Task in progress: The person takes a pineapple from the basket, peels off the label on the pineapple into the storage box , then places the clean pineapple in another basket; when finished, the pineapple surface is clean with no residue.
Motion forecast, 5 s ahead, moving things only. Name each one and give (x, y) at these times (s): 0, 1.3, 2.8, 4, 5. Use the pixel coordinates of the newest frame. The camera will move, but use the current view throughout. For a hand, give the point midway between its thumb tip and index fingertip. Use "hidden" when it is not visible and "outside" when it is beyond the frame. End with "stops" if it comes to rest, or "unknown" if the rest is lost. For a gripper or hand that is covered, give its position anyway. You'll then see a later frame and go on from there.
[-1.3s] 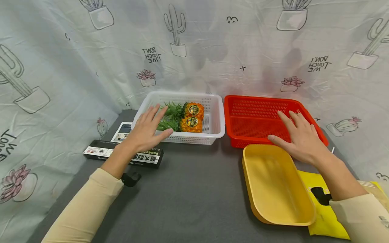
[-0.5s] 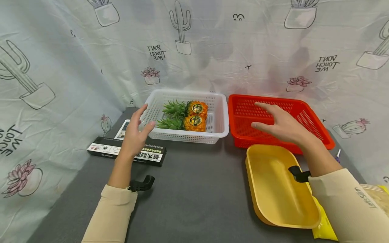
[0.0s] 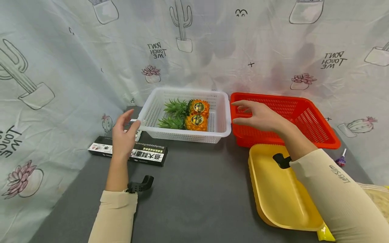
yellow-orange toy pineapple: (189, 123) (189, 123) (187, 122) (194, 113) (204, 124)
round black and yellow label: (198, 119) (198, 119) (196, 119) (205, 106) (220, 118)
left hand: (132, 115) (140, 122) stops
right hand: (232, 114) (196, 113) (193, 124) (201, 109) (216, 121)

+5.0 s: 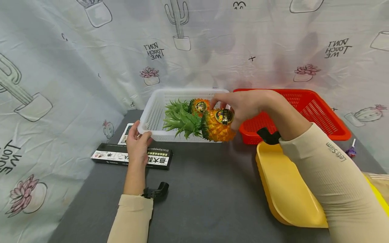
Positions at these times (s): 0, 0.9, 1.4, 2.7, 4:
yellow-orange toy pineapple: (208, 125) (217, 155) (217, 162) (217, 165) (221, 165)
round black and yellow label: (224, 117) (232, 147) (231, 154) stops
left hand: (142, 126) (141, 126) (141, 126) (140, 121) (218, 160)
right hand: (220, 120) (227, 152) (227, 160) (228, 160) (229, 153)

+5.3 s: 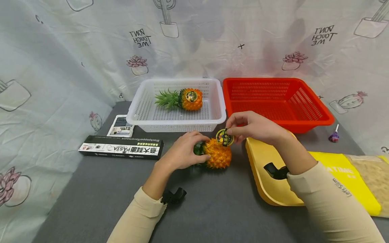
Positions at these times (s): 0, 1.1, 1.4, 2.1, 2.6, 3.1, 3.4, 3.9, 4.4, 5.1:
yellow-orange toy pineapple: (211, 155) (211, 153) (211, 153) (211, 153) (211, 153) (212, 153) (212, 153) (209, 150) (208, 151) (222, 151)
round black and yellow label: (225, 138) (259, 148) (258, 150) stops
left hand: (209, 150) (208, 149) (208, 149) (208, 149) (208, 149) (208, 149) (208, 149) (207, 146) (206, 145) (168, 122)
right hand: (226, 133) (260, 144) (258, 146) (259, 149) (249, 141) (226, 138) (217, 146) (212, 150) (212, 152) (232, 151)

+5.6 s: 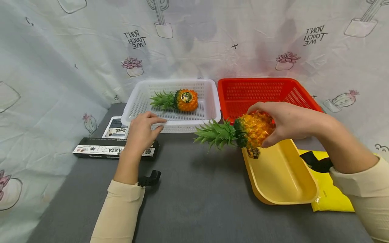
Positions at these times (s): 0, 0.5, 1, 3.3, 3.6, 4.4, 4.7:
yellow-orange toy pineapple: (244, 131) (257, 106) (264, 94) (257, 99) stops
right hand: (254, 133) (267, 105) (274, 92) (270, 95) (268, 85) (225, 78) (209, 81)

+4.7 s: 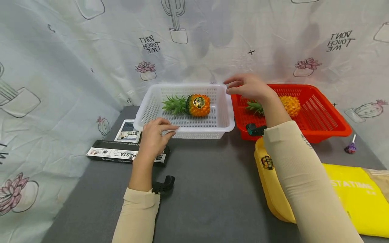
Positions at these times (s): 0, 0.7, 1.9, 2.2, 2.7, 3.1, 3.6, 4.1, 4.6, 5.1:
deep orange toy pineapple: (191, 105) (191, 105) (190, 105) (190, 105) (191, 105) (192, 105) (192, 99) (195, 96) (203, 95) (217, 106)
round black and yellow label: (199, 103) (199, 103) (198, 99) (199, 99) (199, 99) (199, 98) (199, 91) (203, 88) (215, 88) (232, 100)
right hand: (224, 87) (203, 97) (198, 102) (198, 102) (199, 101) (201, 102) (201, 95) (205, 91) (215, 92) (232, 104)

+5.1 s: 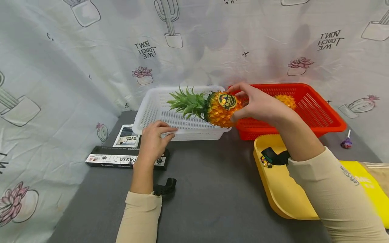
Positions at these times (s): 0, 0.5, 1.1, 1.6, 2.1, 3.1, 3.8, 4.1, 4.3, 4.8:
deep orange toy pineapple: (213, 108) (218, 133) (216, 151) (212, 155) (211, 157) (214, 157) (216, 158) stops
round black and yellow label: (227, 101) (233, 126) (227, 144) (222, 148) (221, 150) stops
left hand: (173, 133) (171, 133) (173, 133) (173, 133) (174, 131) (211, 149) (212, 153) stops
right hand: (228, 106) (234, 130) (229, 149) (223, 152) (221, 154) (221, 155) (223, 144) (221, 146) stops

